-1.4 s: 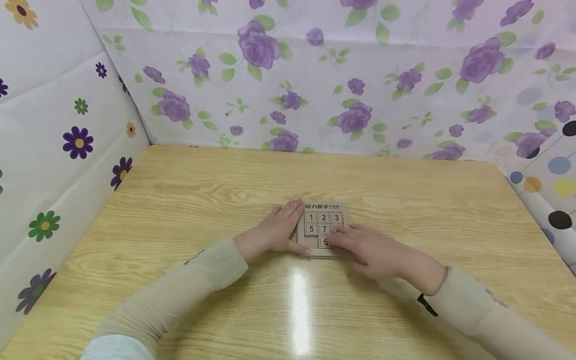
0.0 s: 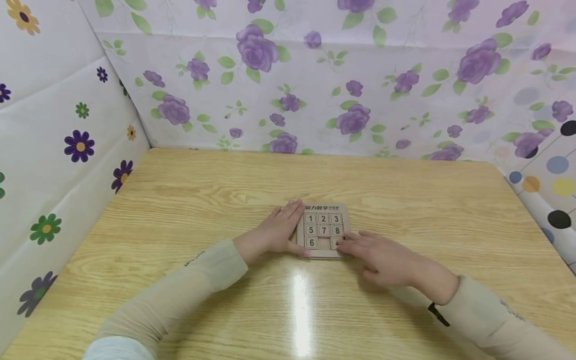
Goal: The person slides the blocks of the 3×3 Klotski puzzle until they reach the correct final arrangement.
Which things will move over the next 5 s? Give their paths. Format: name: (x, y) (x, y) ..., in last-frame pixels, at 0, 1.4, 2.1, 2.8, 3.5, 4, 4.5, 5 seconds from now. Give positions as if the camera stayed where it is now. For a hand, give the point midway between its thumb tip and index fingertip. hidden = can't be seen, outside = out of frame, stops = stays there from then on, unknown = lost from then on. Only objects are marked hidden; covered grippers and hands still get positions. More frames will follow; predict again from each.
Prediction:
wooden number 5 tile: (311, 230) (311, 230) (311, 230) (311, 230) (312, 230) (323, 232) stops
wooden number 6 tile: (311, 243) (311, 243) (311, 243) (311, 243) (311, 243) (311, 243) (311, 235) (311, 230)
wooden number 4 tile: (337, 243) (325, 243) stops
wooden number 8 tile: (337, 230) (337, 235) (339, 243) stops
wooden number 7 tile: (324, 230) (324, 230) (325, 230) (337, 230) hidden hidden hidden hidden
right hand: (345, 253) (343, 248) (332, 243) (341, 241) (321, 242) (328, 246) (319, 249) (318, 241)

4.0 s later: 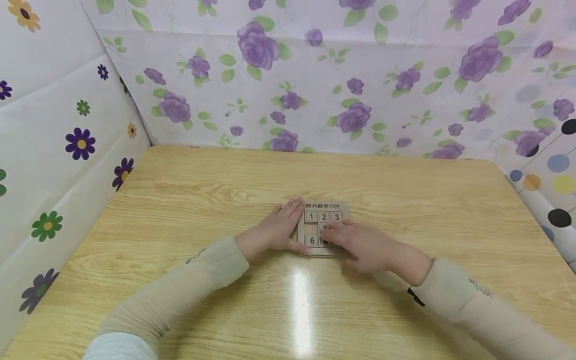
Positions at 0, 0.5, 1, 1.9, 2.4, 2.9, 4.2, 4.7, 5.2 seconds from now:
wooden number 6 tile: (311, 241) (312, 233) (311, 228) (311, 228) (311, 228) (311, 228) (312, 228) (324, 228) (325, 228)
wooden number 4 tile: (325, 241) (325, 241) (325, 241) (311, 240) stops
right hand: (328, 244) (320, 247) (319, 239) (321, 250) (331, 249) (338, 247) (316, 239) (329, 238) (318, 249)

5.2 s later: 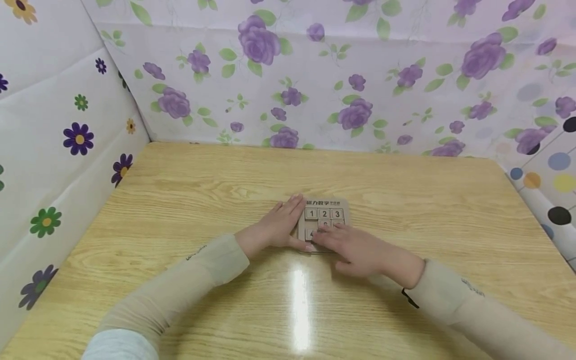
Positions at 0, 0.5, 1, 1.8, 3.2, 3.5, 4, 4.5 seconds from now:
wooden number 5 tile: (327, 228) (327, 228) (326, 237) (312, 238) stops
wooden number 6 tile: (325, 225) (325, 225) (325, 225) (325, 225) (325, 225) (325, 225) (327, 226) (338, 226)
wooden number 8 tile: hidden hidden hidden (338, 238) (326, 238) stops
wooden number 7 tile: (338, 225) (338, 225) (338, 225) (338, 225) (338, 234) stops
right hand: (319, 246) (321, 239) (334, 250) (340, 247) (342, 245) (342, 248) (330, 237) (340, 238)

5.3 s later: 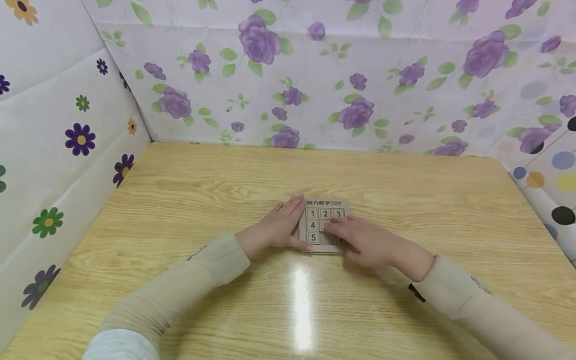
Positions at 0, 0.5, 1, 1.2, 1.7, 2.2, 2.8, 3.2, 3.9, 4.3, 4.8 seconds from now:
wooden number 5 tile: (313, 238) (313, 238) (314, 238) (324, 238) hidden hidden (327, 238) (327, 238) (327, 238) (326, 235) (326, 225)
wooden number 4 tile: (313, 225) (313, 225) (313, 225) (313, 225) (312, 225) (313, 236) stops
wooden number 8 tile: (326, 226) (326, 225) (326, 225) (326, 225) (326, 225) (326, 225) (326, 225) (323, 225) (313, 225) stops
right hand: (331, 236) (343, 242) (324, 251) (331, 249) (322, 240) (319, 247) (330, 241) (330, 239) (327, 241) (333, 246) (332, 238)

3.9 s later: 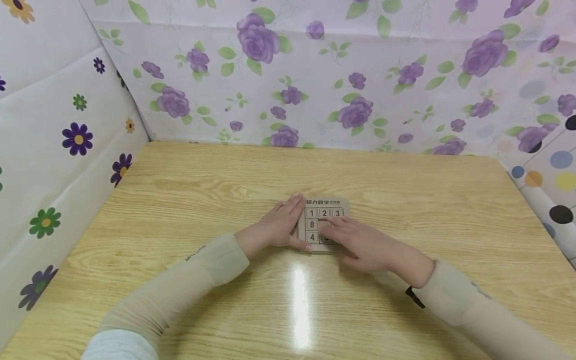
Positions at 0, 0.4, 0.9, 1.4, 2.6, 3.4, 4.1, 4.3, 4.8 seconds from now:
wooden number 5 tile: (326, 238) (326, 234) (325, 224) (325, 225) (325, 225) (325, 225) (325, 225) (326, 225) (338, 224)
wooden number 6 tile: (339, 224) (339, 224) (339, 224) (339, 224) (339, 224) (339, 226) (340, 237) stops
wooden number 7 tile: (339, 237) (339, 237) (339, 237) (339, 237) (335, 237) (326, 238) stops
right hand: (326, 241) (332, 245) (331, 237) (345, 243) (342, 245) (343, 235) (343, 242) (334, 236) (342, 235)

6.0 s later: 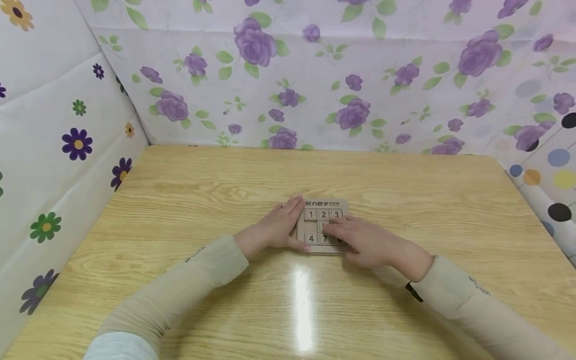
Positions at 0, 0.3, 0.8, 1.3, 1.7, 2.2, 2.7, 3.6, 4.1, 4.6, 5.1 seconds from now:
wooden number 5 tile: hidden hidden hidden hidden hidden hidden hidden (338, 226) (324, 226) stops
wooden number 4 tile: (311, 239) (311, 239) (311, 227) stops
wooden number 8 tile: (324, 226) (324, 225) (324, 225) (324, 225) (324, 225) (324, 225) (324, 227) (325, 238) stops
wooden number 7 tile: (325, 239) (325, 239) (325, 239) (325, 239) (325, 239) (311, 238) stops
right hand: (329, 237) (322, 245) (318, 239) (329, 234) (335, 244) (323, 246) (330, 238) (341, 237) (328, 238) (332, 238) (345, 247)

